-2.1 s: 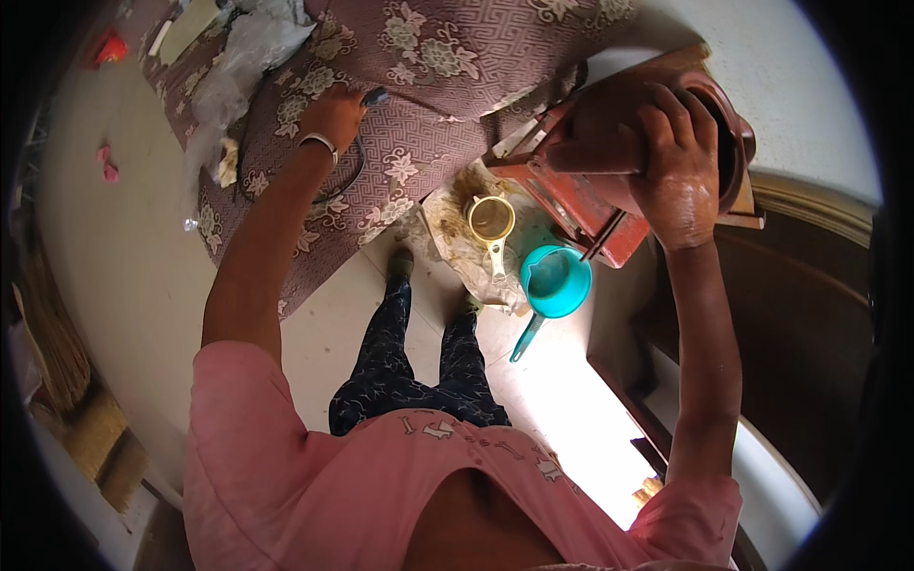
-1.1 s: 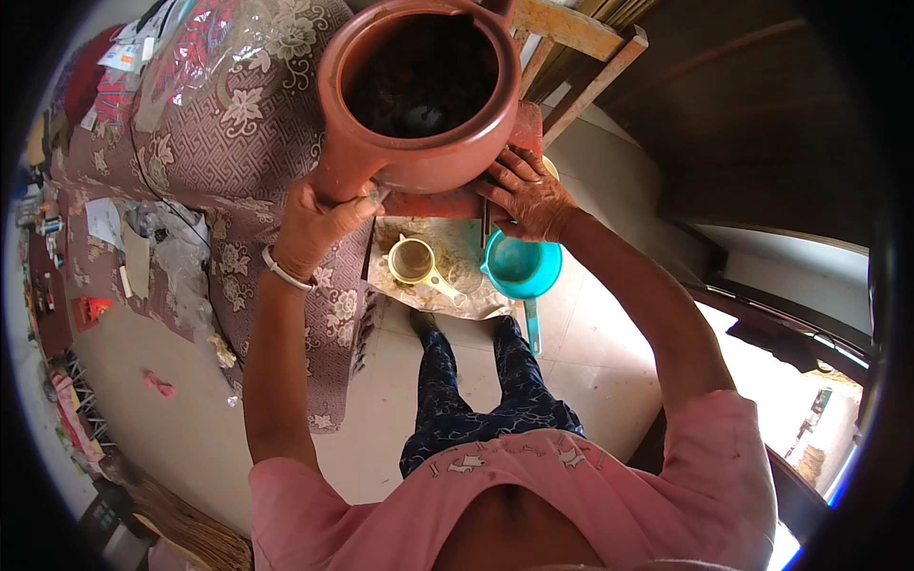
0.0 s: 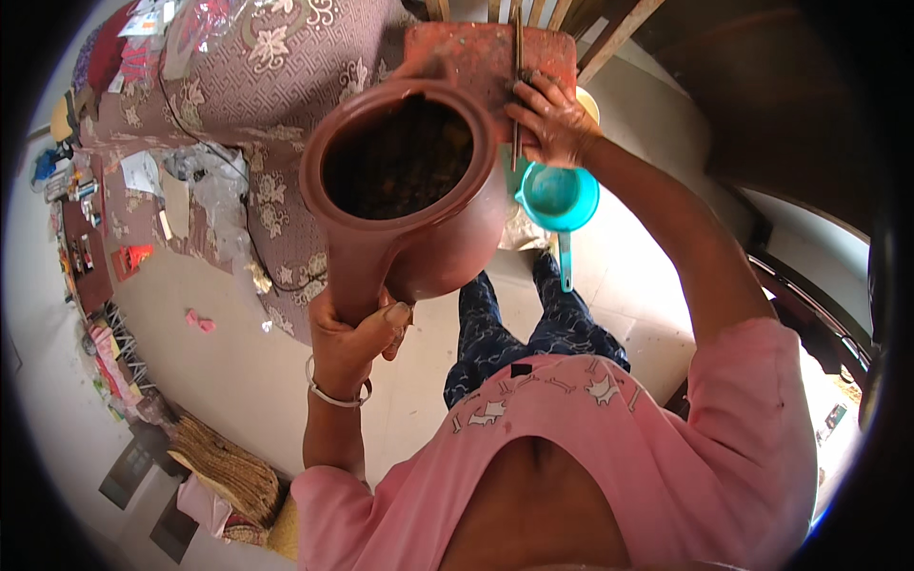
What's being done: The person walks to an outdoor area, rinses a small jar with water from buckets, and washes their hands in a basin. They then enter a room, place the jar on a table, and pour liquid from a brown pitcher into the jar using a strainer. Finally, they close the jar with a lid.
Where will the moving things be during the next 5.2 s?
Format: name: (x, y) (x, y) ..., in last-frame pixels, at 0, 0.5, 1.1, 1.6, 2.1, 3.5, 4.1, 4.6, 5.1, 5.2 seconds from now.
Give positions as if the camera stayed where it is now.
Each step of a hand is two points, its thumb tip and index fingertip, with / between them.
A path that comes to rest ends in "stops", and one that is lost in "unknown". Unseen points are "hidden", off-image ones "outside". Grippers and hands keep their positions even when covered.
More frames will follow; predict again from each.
brown clay pitcher: (407, 193) (424, 289) (433, 277) (435, 260) (436, 248) (440, 243) (443, 241) stops
left hand: (401, 307)/(384, 312) (423, 343)/(416, 354) (425, 313)/(426, 333) (423, 288)/(422, 315) (421, 273)/(415, 296) (421, 262)/(416, 288) (422, 256)/(416, 282) (424, 255)/(417, 278) stops
right hand: (527, 145)/(509, 106) (527, 134)/(506, 100) (506, 86)/(507, 55) (505, 85)/(506, 55) unknown

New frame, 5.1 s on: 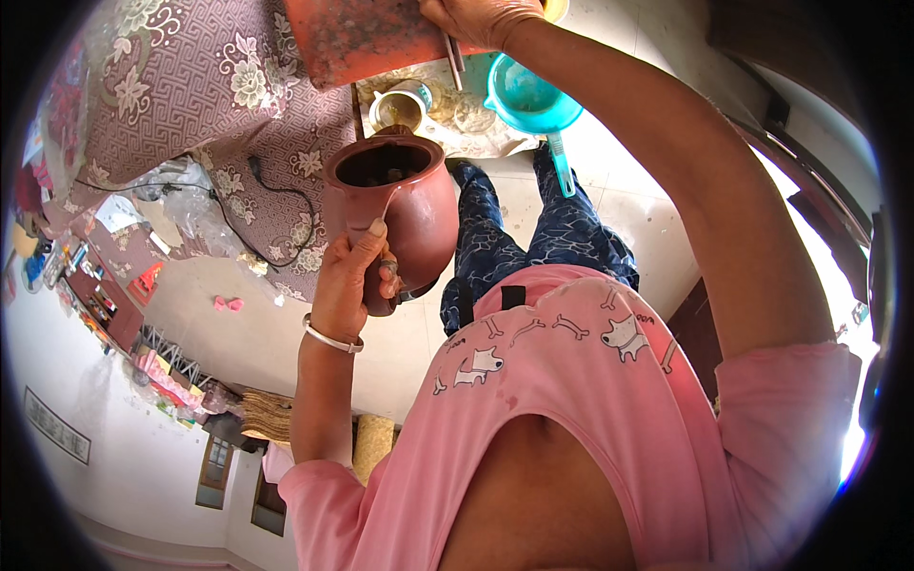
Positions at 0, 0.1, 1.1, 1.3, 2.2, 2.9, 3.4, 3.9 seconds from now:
left hand: (379, 223)/(378, 244) (379, 223)/(378, 244) (374, 215)/(372, 238) (375, 214)/(372, 236) (372, 211)/(369, 234) (368, 212)/(366, 239) (362, 210)/(361, 236) (360, 207)/(360, 238)

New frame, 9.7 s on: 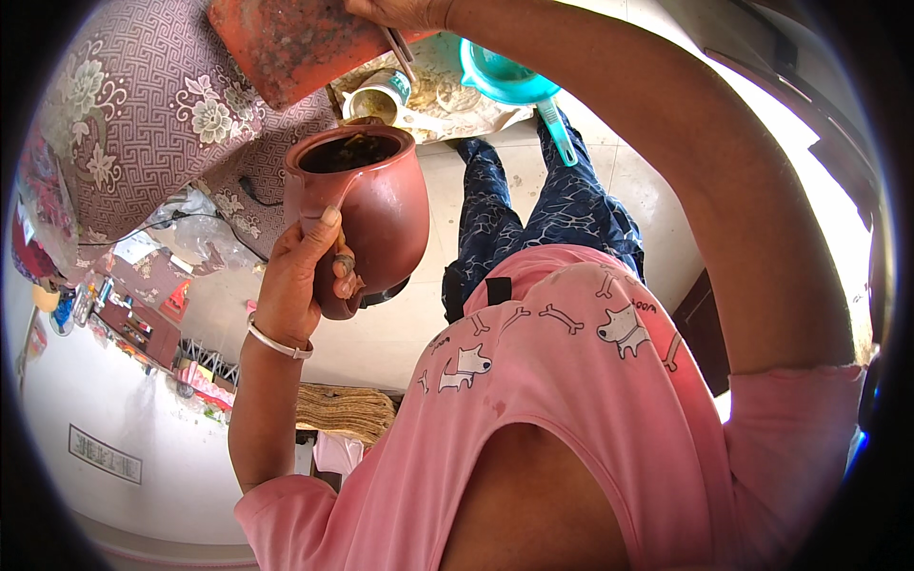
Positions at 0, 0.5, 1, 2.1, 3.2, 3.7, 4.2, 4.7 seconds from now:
left hand: (332, 210)/(332, 239) (331, 211)/(333, 242) (326, 215)/(330, 247) (333, 204)/(334, 235) (336, 215)/(342, 233) (335, 210)/(338, 241) (343, 215)/(344, 246) (352, 289)/(360, 290)

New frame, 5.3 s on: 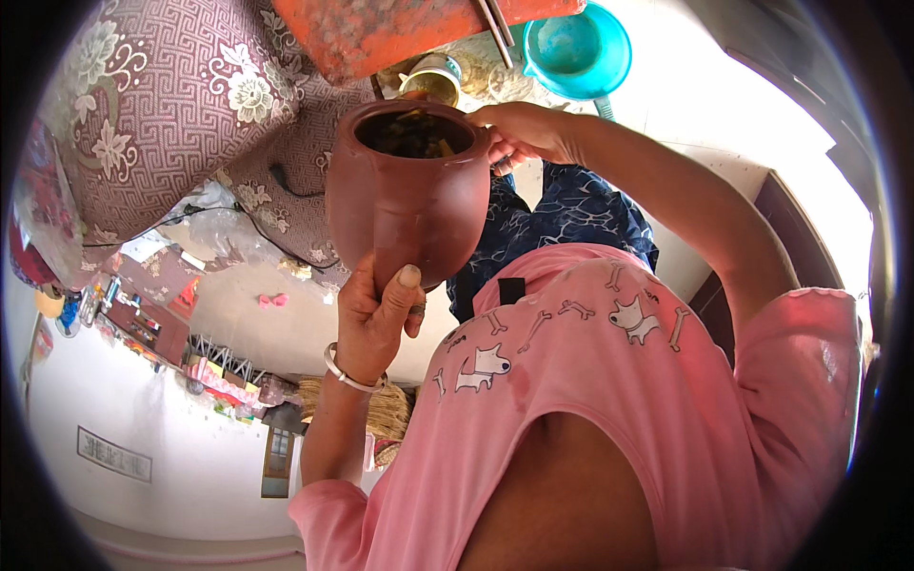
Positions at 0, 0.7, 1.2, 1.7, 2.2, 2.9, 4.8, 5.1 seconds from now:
brown clay pitcher: (408, 190) (418, 188) (419, 185) (421, 181) (420, 182) (418, 189) (412, 177) (418, 168)
pair of dark chopsticks: (496, 23) (496, 23) (527, 102) (491, 134) (484, 127) (469, 131) (473, 124) (475, 117)
left hand: (410, 269)/(412, 268) (416, 266)/(418, 262) (421, 261)/(422, 253) (423, 258)/(425, 252) (423, 258)/(424, 257) (413, 253)/(415, 257) (423, 242)/(414, 241) (426, 230)/(415, 233)
right hand: (469, 123)/(466, 142) (504, 39)/(463, 11) (577, 211)/(584, 150) (507, 166)/(508, 138) (507, 145)/(498, 129) (485, 136)/(476, 126) (494, 141)/(481, 125) (498, 133)/(485, 119)

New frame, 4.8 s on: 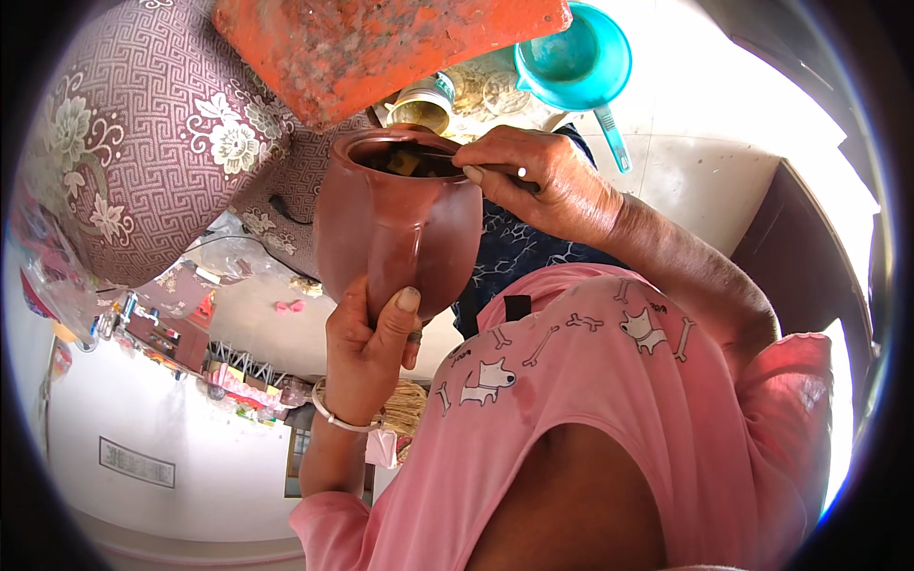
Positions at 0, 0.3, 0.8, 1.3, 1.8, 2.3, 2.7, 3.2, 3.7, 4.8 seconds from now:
brown clay pitcher: (398, 224) (403, 216) (410, 212) (412, 208) (414, 204) (412, 207) (409, 216) (409, 225) (412, 237) (415, 229)
pair of dark chopsticks: (458, 163) (460, 154) (467, 149) (468, 144) (466, 143) (464, 145) (462, 152) (459, 160) (456, 174) (468, 168)
right hand: (482, 178)/(468, 161) (487, 169)/(472, 154) (497, 163)/(478, 148) (494, 167)/(483, 150) (491, 166)/(481, 150) (489, 167)/(479, 150) (488, 175)/(478, 158) (485, 183)/(476, 164) (483, 191)/(470, 173) (493, 192)/(484, 172)

